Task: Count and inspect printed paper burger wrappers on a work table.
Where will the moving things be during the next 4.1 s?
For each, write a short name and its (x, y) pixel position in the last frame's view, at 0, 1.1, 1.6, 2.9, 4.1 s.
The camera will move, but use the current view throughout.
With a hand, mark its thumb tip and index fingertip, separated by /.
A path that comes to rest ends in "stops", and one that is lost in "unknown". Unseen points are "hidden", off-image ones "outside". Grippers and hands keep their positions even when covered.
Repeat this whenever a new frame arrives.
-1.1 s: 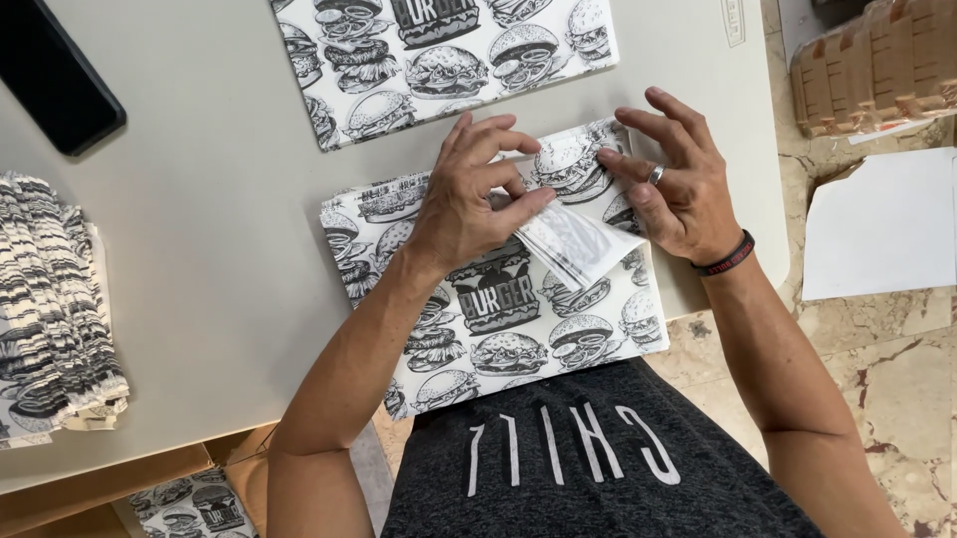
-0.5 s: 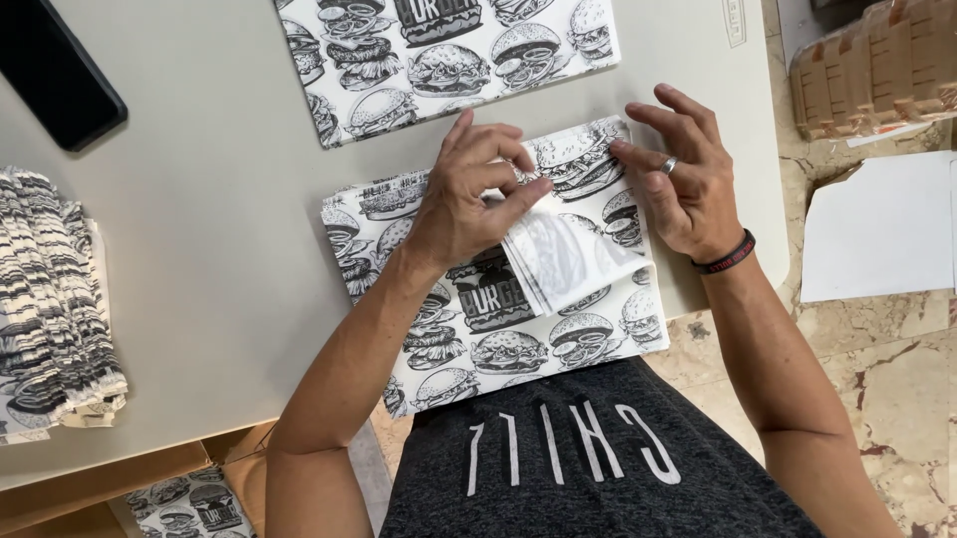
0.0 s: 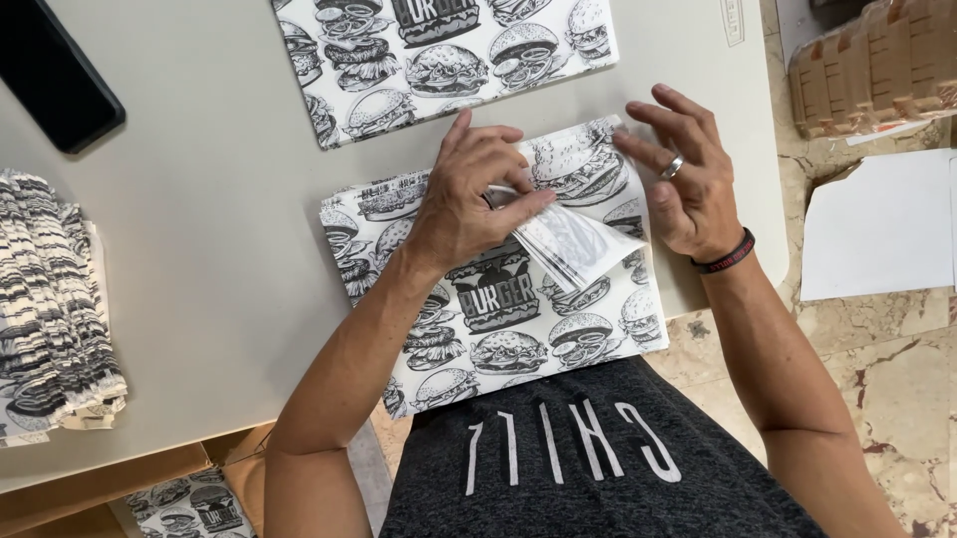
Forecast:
left hand: (550, 200)/(523, 194) (547, 199)/(526, 185) (549, 197)/(522, 199) (535, 185)/(517, 200) (546, 191)/(521, 201)

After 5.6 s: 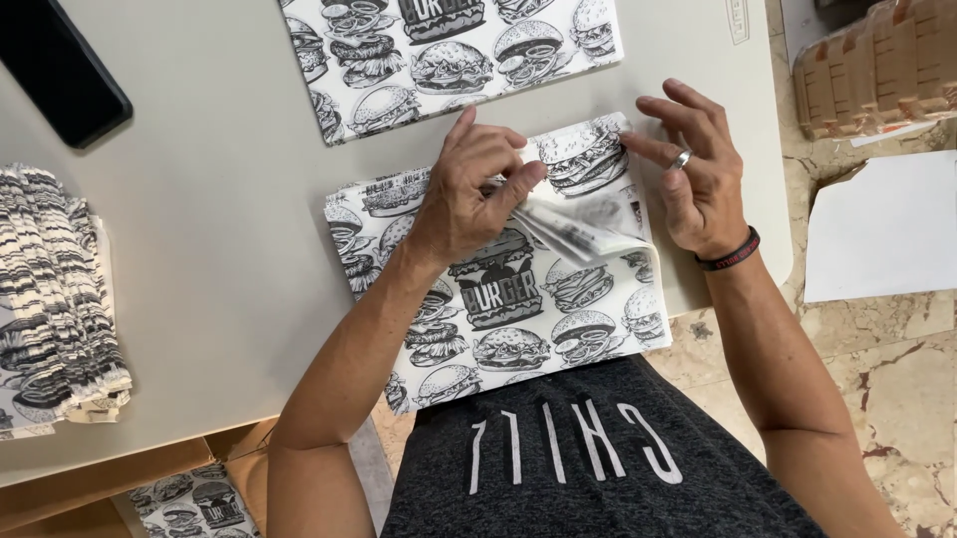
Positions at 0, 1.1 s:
right hand: (673, 174)/(623, 141) (654, 172)/(615, 150)

